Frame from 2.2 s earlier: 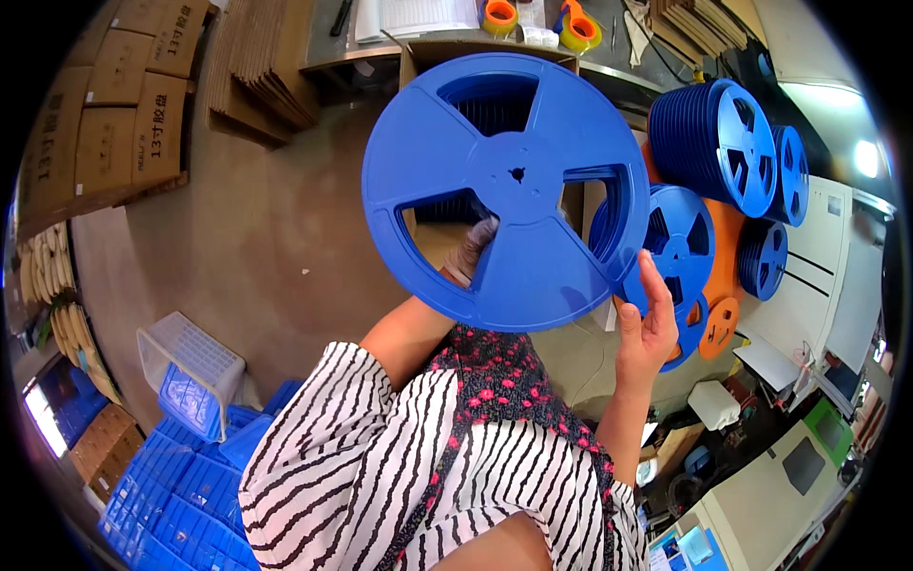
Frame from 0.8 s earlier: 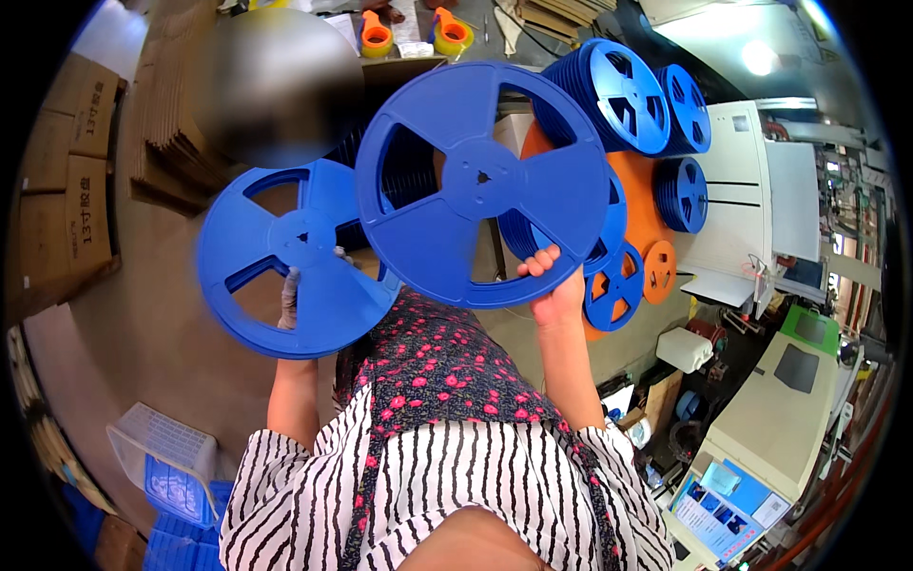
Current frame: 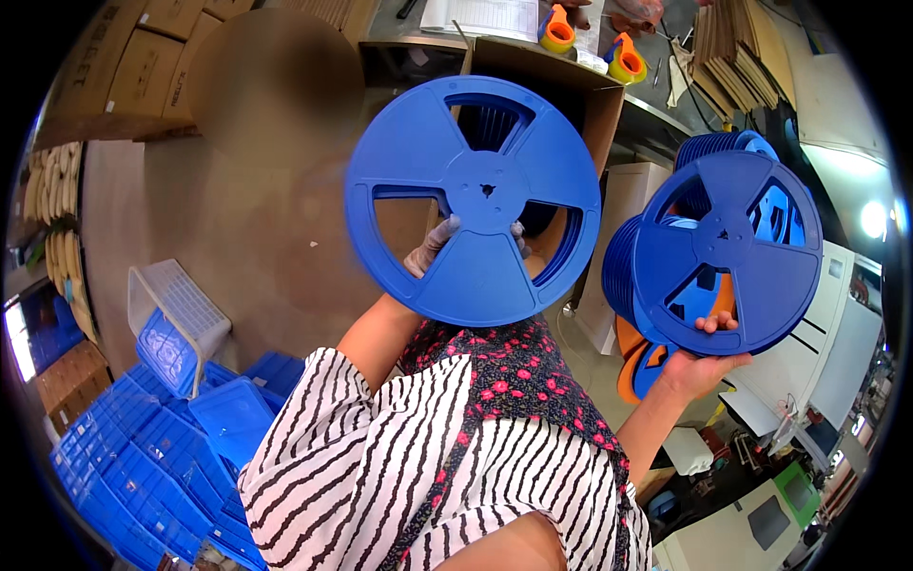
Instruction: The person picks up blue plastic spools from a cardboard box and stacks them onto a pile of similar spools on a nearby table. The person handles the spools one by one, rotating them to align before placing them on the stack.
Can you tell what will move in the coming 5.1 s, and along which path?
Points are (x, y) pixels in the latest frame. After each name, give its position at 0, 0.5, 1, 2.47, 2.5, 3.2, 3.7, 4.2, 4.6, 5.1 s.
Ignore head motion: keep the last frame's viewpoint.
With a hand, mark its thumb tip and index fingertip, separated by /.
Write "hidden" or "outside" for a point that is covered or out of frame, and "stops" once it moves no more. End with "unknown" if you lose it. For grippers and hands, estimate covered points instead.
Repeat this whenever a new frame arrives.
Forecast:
blue plastic spool: (478, 197) (483, 191) (487, 193) (363, 163) (360, 164) (390, 164) (409, 166) (407, 156) (402, 157) (419, 154)
blue plastic spool: (726, 246) (738, 235) (552, 186) (636, 235) (638, 235) (652, 238) (649, 236) (646, 241) (646, 234) (633, 228)
left hand: (450, 217)/(510, 214) (453, 199)/(513, 207) (478, 193)/(533, 203) (329, 182)/(386, 137) (330, 178)/(384, 137) (356, 185)/(419, 159) (372, 184)/(440, 161) (364, 181)/(428, 160) (363, 175)/(434, 152) (429, 171)/(474, 159)
right hand: (751, 360)/(729, 318) (735, 358)/(725, 290) (527, 320)/(547, 265) (689, 319)/(682, 309) (690, 320)/(683, 309) (698, 321)/(683, 309) (695, 316)/(685, 309) (691, 326)/(686, 314) (698, 322)/(687, 307) (696, 318)/(680, 303)

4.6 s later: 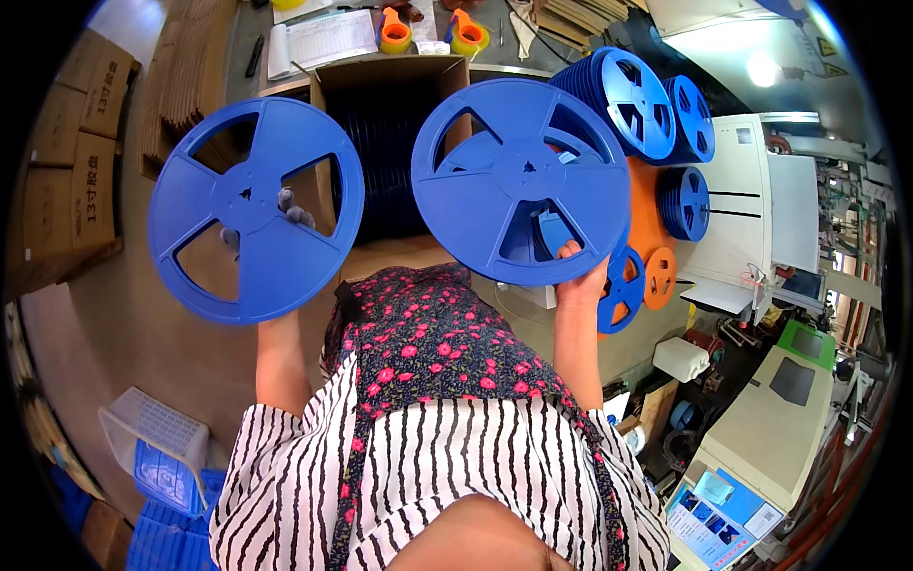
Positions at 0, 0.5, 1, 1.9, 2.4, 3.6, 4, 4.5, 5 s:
blue plastic spool: (253, 204) (268, 195) (470, 206) (441, 219) (419, 247) (340, 154) (413, 214) (433, 207) (420, 183)
blue plastic spool: (524, 177) (506, 177) (482, 213) (447, 224) (422, 248) (422, 254) (429, 222) (443, 210) (437, 185)
left hand: (226, 234)/(280, 188) (278, 207)/(321, 179) (467, 234)/(447, 187) (315, 204)/(328, 197) (295, 233)/(323, 224) (356, 219)/(355, 198) (454, 299)/(451, 290) (385, 324)/(393, 302) (267, 266)/(252, 251)
right hand: (613, 237)/(595, 228) (609, 234)/(585, 226) (561, 227)/(517, 214) (555, 245)/(530, 238) (546, 267)/(518, 262) (493, 267)/(487, 268) (526, 243)/(503, 239) (550, 232)/(527, 235) (546, 202)/(523, 206)

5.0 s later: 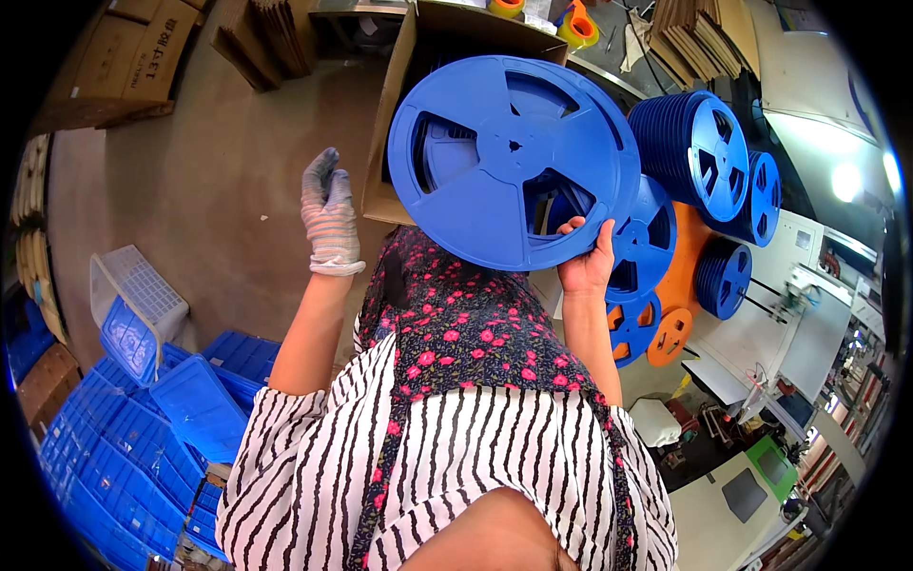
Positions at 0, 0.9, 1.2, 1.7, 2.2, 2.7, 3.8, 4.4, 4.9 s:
blue plastic spool: (511, 157) (431, 123) (382, 125) (384, 126) (319, 107) (342, 116) (441, 118) (407, 116) (356, 98)
blue plastic spool: (525, 166) (537, 183) (557, 194) (562, 196) (587, 191) (575, 177) (568, 197) (582, 203) (597, 191)
left hand: (344, 171)/(335, 152) (440, 166)/(444, 125) (347, 156)/(418, 145) (362, 149)/(425, 138) (289, 142)/(347, 102) (334, 139)/(382, 106) (427, 149)/(474, 150) (369, 149)/(446, 143) (349, 135)/(393, 105)
right hand: (613, 221)/(592, 216) (606, 243)/(591, 232) (622, 257)/(607, 245) (631, 266)/(612, 254) (649, 287)/(628, 260) (653, 262)/(635, 240) (635, 253)/(618, 242) (655, 283)/(643, 271) (666, 287)/(658, 274)

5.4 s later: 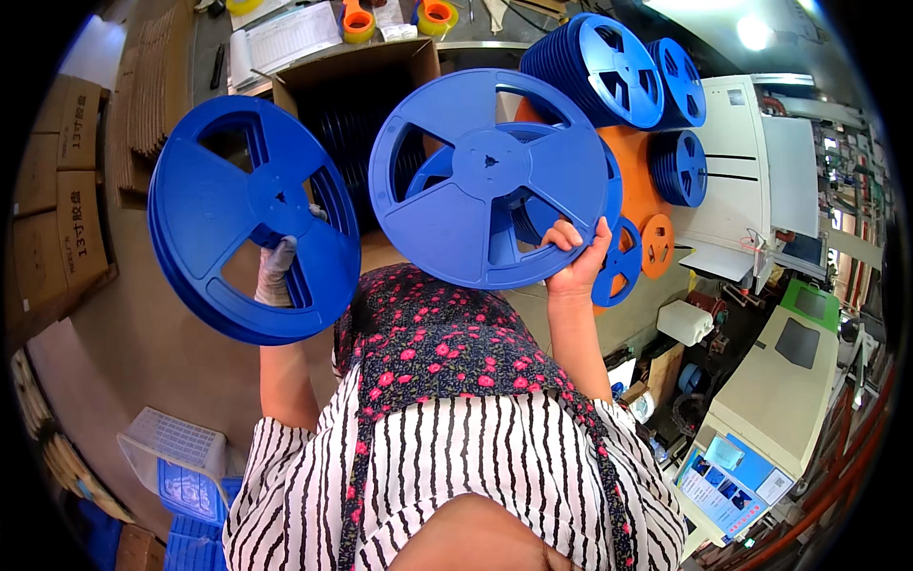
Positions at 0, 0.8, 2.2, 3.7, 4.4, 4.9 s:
blue plastic spool: (262, 213) (340, 178) (306, 189) (318, 182) (364, 165) (339, 174)
blue plastic spool: (489, 171) (489, 158) (522, 197) (417, 109) (362, 153) (334, 162)
left hand: (293, 238)/(303, 203) (359, 222)/(320, 173) (293, 220)/(349, 181) (339, 224)/(360, 199) (367, 234)/(385, 210) (358, 250)/(371, 228)
right hand: (604, 218)/(586, 210) (607, 216)/(583, 203) (589, 209)/(564, 207) (435, 219)/(436, 181) (321, 328)/(297, 272) (334, 306)/(306, 259)

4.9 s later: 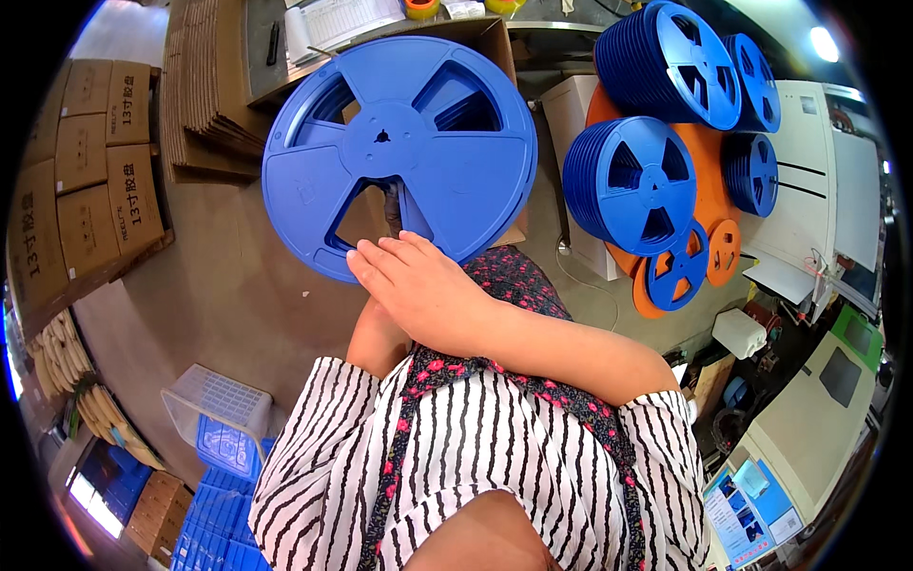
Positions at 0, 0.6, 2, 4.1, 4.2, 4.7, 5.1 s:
blue plastic spool: (399, 160) (377, 194) hidden hidden hidden hidden hidden
blue plastic spool: (392, 150) (508, 205) (548, 205) (586, 145) (585, 147) (588, 152) (591, 169)
left hand: (417, 240)/(431, 215) (403, 202)/(394, 186) (419, 201)/(437, 197) (503, 193)/(514, 204) (506, 200)/(514, 205) (482, 195)/(501, 209) (370, 176)/(366, 169)
right hand: (386, 299)/(360, 253) (556, 243)/(543, 239) (634, 264)/(618, 257) (660, 241)/(642, 232) (659, 242)/(643, 233) (657, 247)/(645, 240) (667, 263)/(651, 250)

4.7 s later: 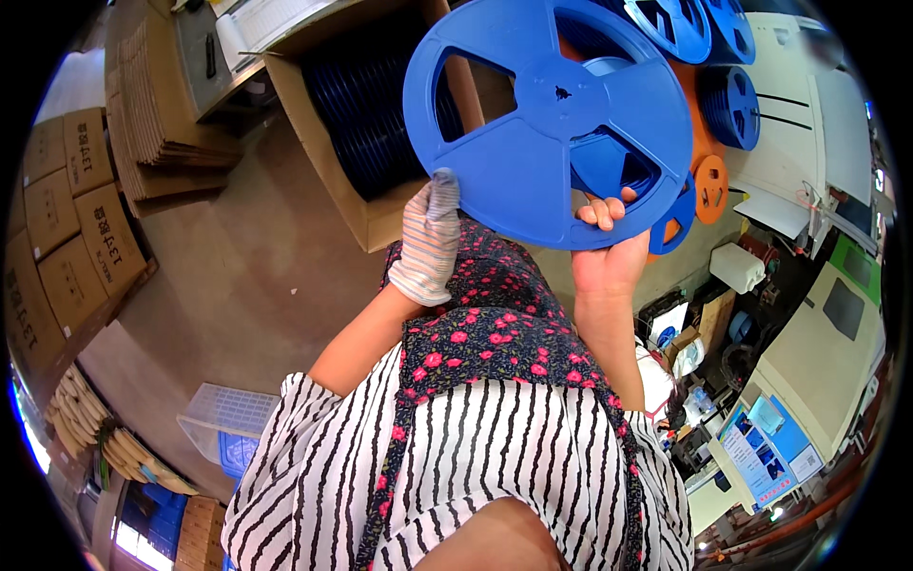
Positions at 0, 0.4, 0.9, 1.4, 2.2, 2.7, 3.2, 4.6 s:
blue plastic spool: (555, 104) (561, 122) (472, 104) (364, 118) (324, 177) (308, 145) hidden hidden
blue plastic spool: (668, 213) (668, 213) (668, 213) (668, 213) (668, 213) (668, 213) (668, 213) (729, 362)
left hand: (443, 169)/(467, 180) (324, 168)/(320, 161) (484, 159)/(478, 117) (342, 147)/(398, 113) (315, 195)/(359, 174) (315, 147)/(323, 150) (327, 228)/(327, 208) (425, 227)/(425, 219)
right hand: (645, 199)/(631, 193) (657, 215)/(639, 203) (576, 269)/(516, 185) (625, 209)/(598, 184) (572, 213)/(544, 204) (567, 236)/(540, 229) (555, 269)/(531, 265) (631, 343)/(650, 338)

